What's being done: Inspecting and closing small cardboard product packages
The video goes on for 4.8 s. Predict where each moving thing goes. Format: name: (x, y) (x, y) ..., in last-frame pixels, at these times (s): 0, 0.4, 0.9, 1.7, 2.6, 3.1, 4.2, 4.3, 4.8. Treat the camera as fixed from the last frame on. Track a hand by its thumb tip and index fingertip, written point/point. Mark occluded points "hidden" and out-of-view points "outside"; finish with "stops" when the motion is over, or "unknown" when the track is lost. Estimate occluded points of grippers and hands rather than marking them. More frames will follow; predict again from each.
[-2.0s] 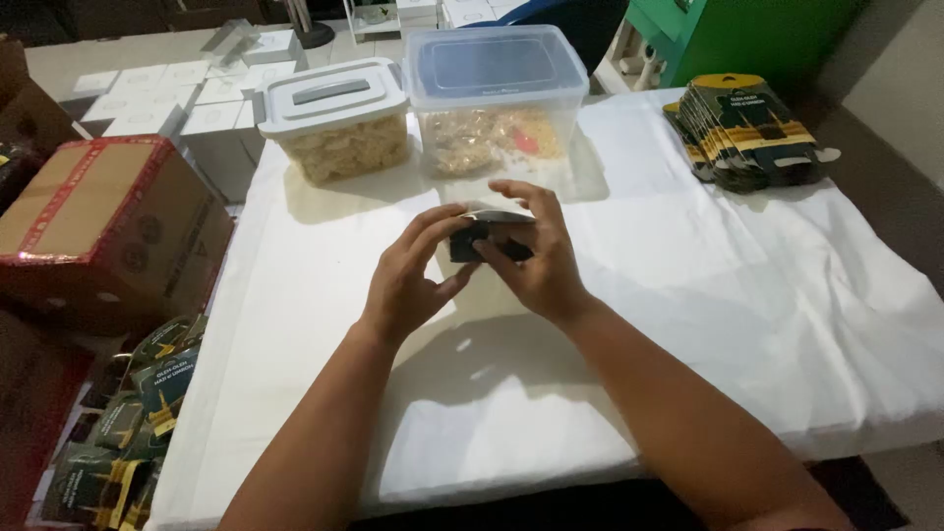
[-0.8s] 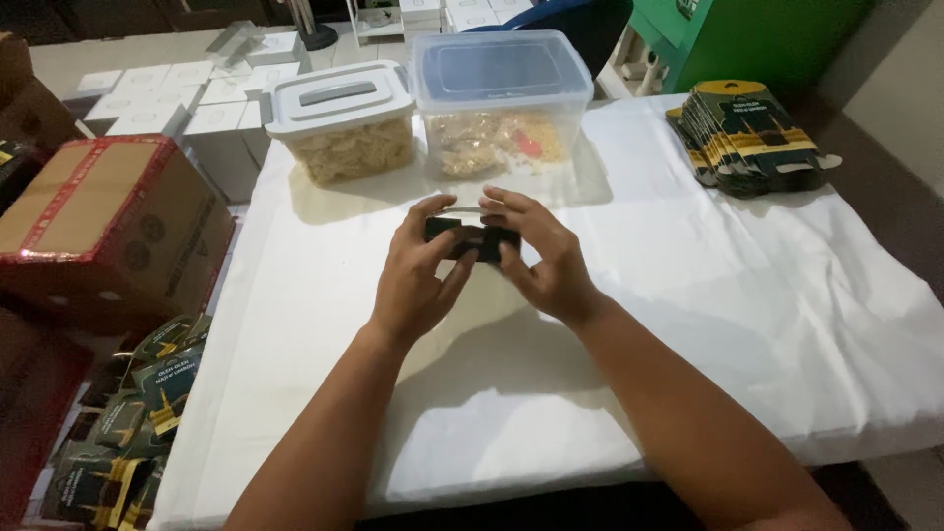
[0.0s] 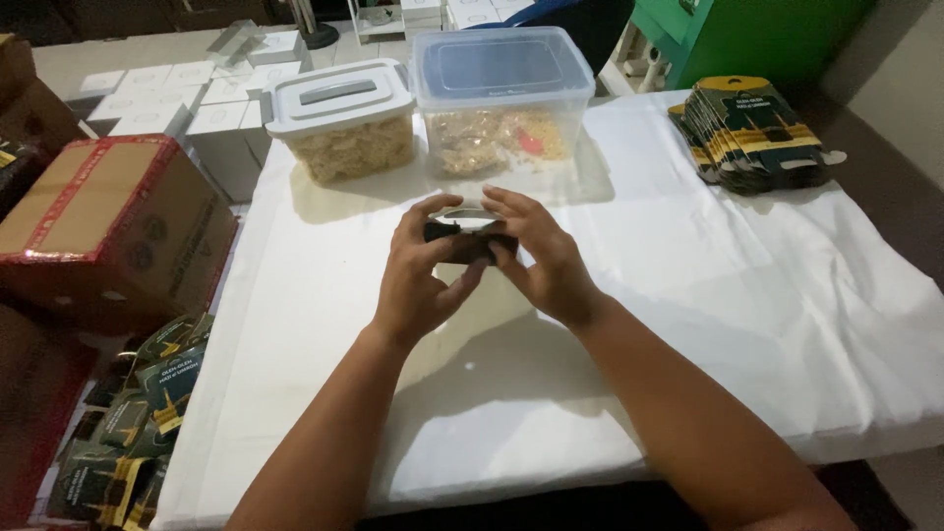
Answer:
green and gold cardboard gift box: (470, 240) (451, 229) (468, 210) (474, 231) (484, 244) (487, 225) (472, 232) (474, 207) (476, 188)
left hand: (481, 260)/(481, 245) (465, 243)/(454, 234) (437, 226)/(422, 202) (489, 287)/(462, 219) (493, 293)/(458, 245) (491, 293)/(479, 217) (466, 249)/(440, 204) (448, 233)/(413, 198) (428, 228)/(389, 190)
right hand: (491, 245)/(488, 235) (483, 251)/(480, 219) (504, 225)/(510, 192) (498, 268)/(491, 230) (504, 240)/(510, 211) (483, 269)/(521, 181) (476, 253)/(514, 199) (492, 229)/(546, 172) (521, 207)/(554, 168)

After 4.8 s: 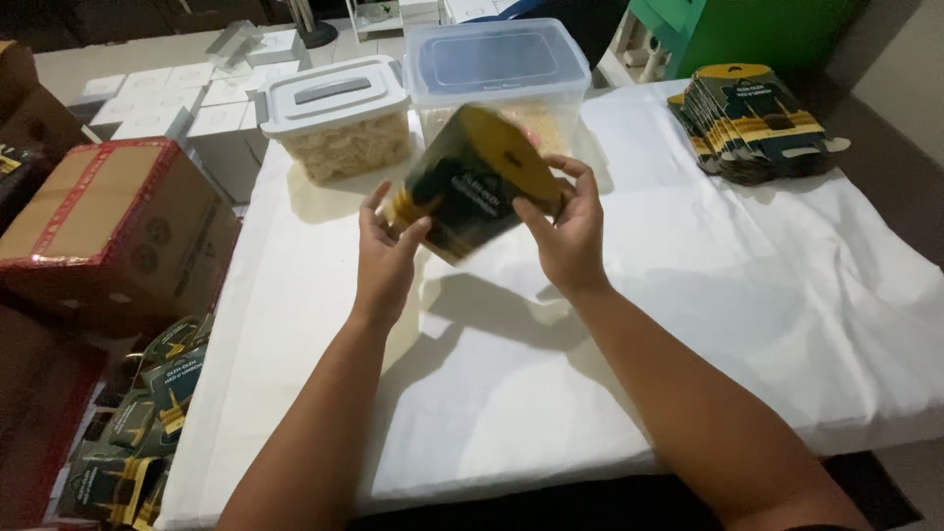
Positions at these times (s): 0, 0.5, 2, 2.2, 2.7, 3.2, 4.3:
green and gold cardboard gift box: (472, 184) (448, 219) (462, 237) (460, 238) (462, 238) (466, 243) (456, 239)
left hand: (425, 226)/(385, 188) (480, 254)/(422, 186) (445, 238)/(430, 222) (441, 234)/(424, 222) (444, 235)/(422, 189) (442, 242)/(432, 244) (465, 260)/(412, 191)
right hand: (518, 203)/(550, 163) (503, 216)/(490, 197) (497, 233)/(498, 204) (496, 233)/(498, 205) (494, 236)/(494, 193) (490, 237)/(503, 230) (485, 236)/(506, 173)

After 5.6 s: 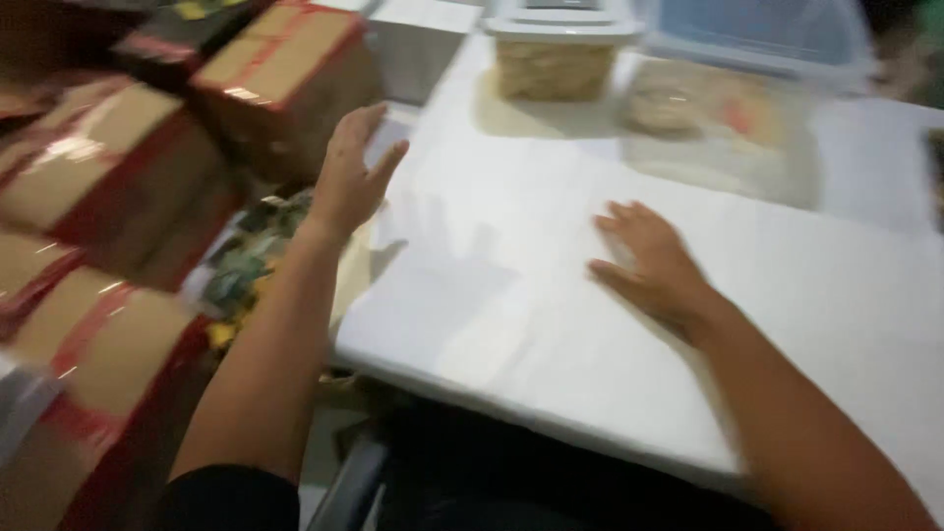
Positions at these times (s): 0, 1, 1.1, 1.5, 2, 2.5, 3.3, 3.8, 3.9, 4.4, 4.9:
stack of flat green and gold boxes: (937, 177) (937, 177) outside outside outside outside outside (903, 115) (903, 112) outside outside
green and gold cardboard gift box: outside outside outside outside outside outside outside (905, 102) (905, 100) outside outside
left hand: (406, 142)/(386, 109) (647, 246)/(646, 229) (644, 248)/(644, 227) (643, 250)/(644, 231) (647, 246)/(645, 231) (641, 247)/(643, 230) (647, 243)/(645, 231) (646, 244)/(643, 228) (645, 248)/(646, 225) (647, 240)/(649, 219) (864, 220)/(770, 185)
right hand: (592, 271)/(602, 225) outside outside outside outside outside outside (834, 137)/(895, 111) (836, 137)/(892, 114) outside (843, 247)/(913, 233)

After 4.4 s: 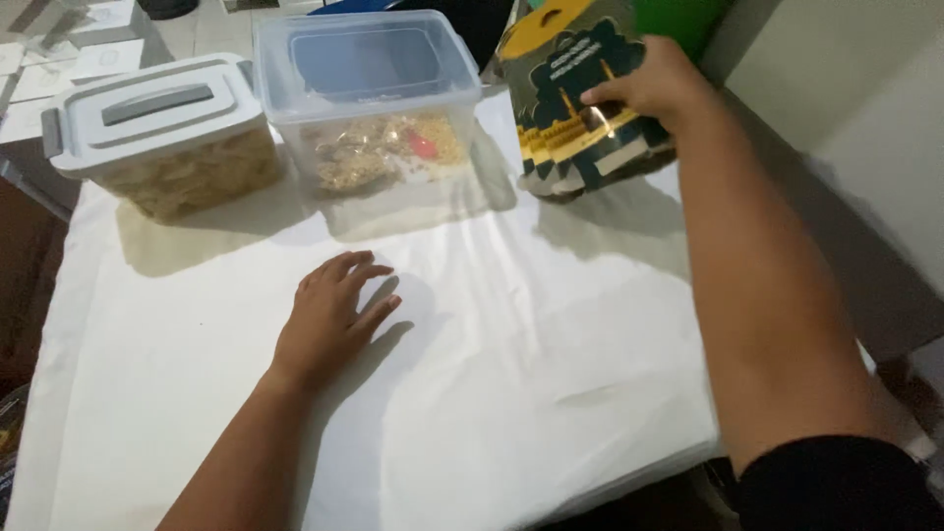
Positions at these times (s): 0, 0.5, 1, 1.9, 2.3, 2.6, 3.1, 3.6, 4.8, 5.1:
stack of flat green and gold boxes: (586, 106) (549, 254) (553, 249) (545, 299) stops
green and gold cardboard gift box: (584, 91) (543, 230) (539, 222) (536, 154) (355, 280) (340, 275) (325, 245) (327, 250) (331, 280) (338, 276)
left hand: (392, 302)/(389, 275) (524, 226)/(463, 206) (530, 230)/(472, 199) (306, 295)/(333, 277) (231, 250)/(349, 261) (316, 274)/(323, 260) (318, 279)/(290, 233) (357, 299)/(299, 242) (299, 290)/(282, 258) (352, 291)/(324, 241)
right hand: (583, 99)/(617, 59) (543, 227)/(586, 186) (546, 210)/(592, 155) (550, 187)/(561, 187) (398, 237)/(377, 220) (398, 242)/(358, 219) (377, 281)/(368, 228) (352, 297)/(428, 196) (400, 288)/(357, 256) (372, 314)/(376, 263)

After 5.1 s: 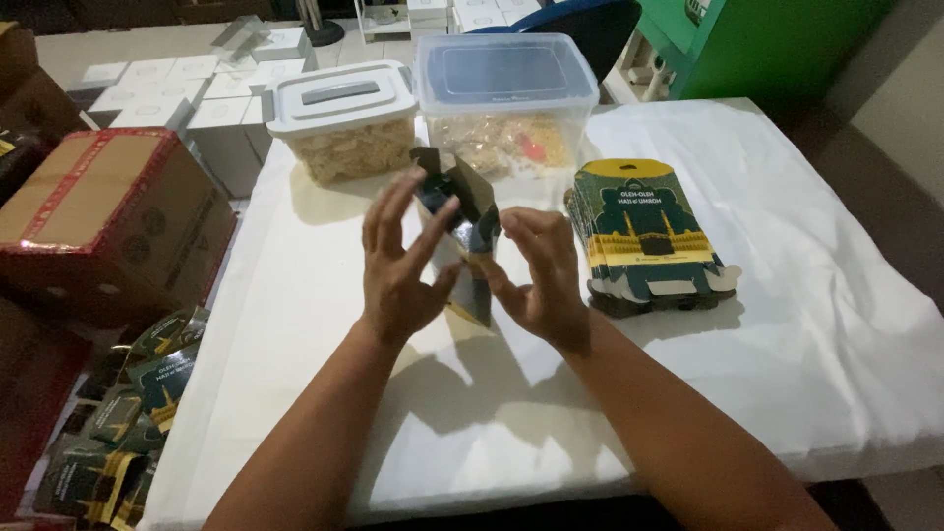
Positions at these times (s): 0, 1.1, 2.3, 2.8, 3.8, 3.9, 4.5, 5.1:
green and gold cardboard gift box: (462, 233) (468, 228) (473, 225) (465, 223) (494, 241) (495, 240) (492, 238) (480, 233)
left hand: (464, 254)/(458, 201) (475, 286)/(457, 226) (476, 266)/(475, 227) (480, 267)/(448, 229) (469, 259)/(473, 228) (471, 265)/(471, 226) (471, 260)/(472, 231) (454, 249)/(458, 225)
right hand: (484, 267)/(500, 219) (463, 294)/(489, 245) (486, 247)/(490, 245) (485, 278)/(474, 228) (477, 255)/(493, 245) (478, 250)/(492, 239) (485, 237)/(496, 252) (500, 235)/(492, 221)

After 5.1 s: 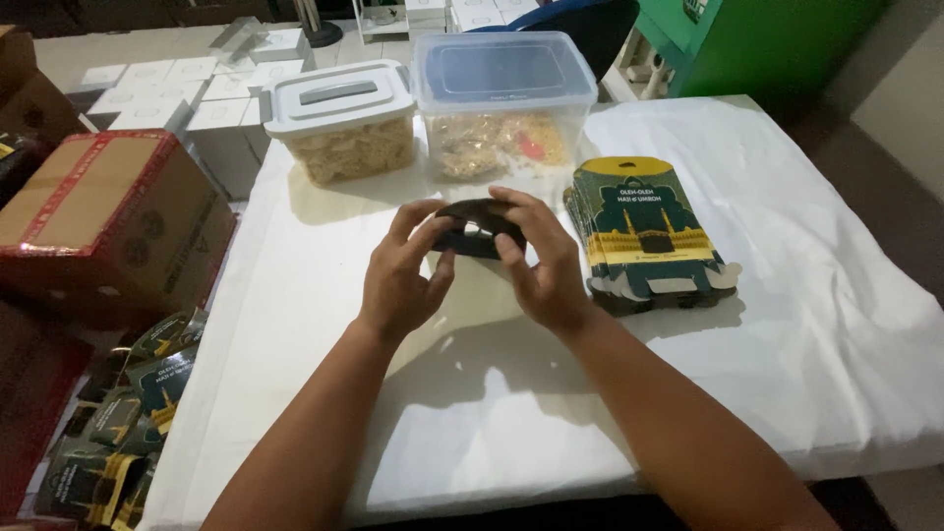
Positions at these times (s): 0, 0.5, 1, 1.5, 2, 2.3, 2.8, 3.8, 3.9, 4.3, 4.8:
green and gold cardboard gift box: (478, 232) (466, 241) (458, 238) (461, 211) (451, 225) (473, 240) (483, 252) (480, 240) (479, 230) (460, 240) (466, 244)
left hand: (453, 248)/(456, 224) (456, 252)/(471, 237) (466, 257)/(465, 247) (435, 231)/(421, 204) (425, 224)/(388, 191) (496, 306)/(464, 219) (491, 301)/(467, 253) (494, 289)/(464, 239) (488, 285)/(465, 227) (447, 256)/(426, 213) (465, 271)/(442, 221)
right hand: (498, 233)/(490, 219) (484, 245)/(480, 232) (468, 259)/(474, 218) (498, 224)/(499, 195) (466, 282)/(484, 217) (518, 300)/(481, 231) (484, 256)/(495, 212) (478, 260)/(500, 206) (460, 288)/(508, 192) (474, 265)/(489, 207) (467, 266)/(481, 215)

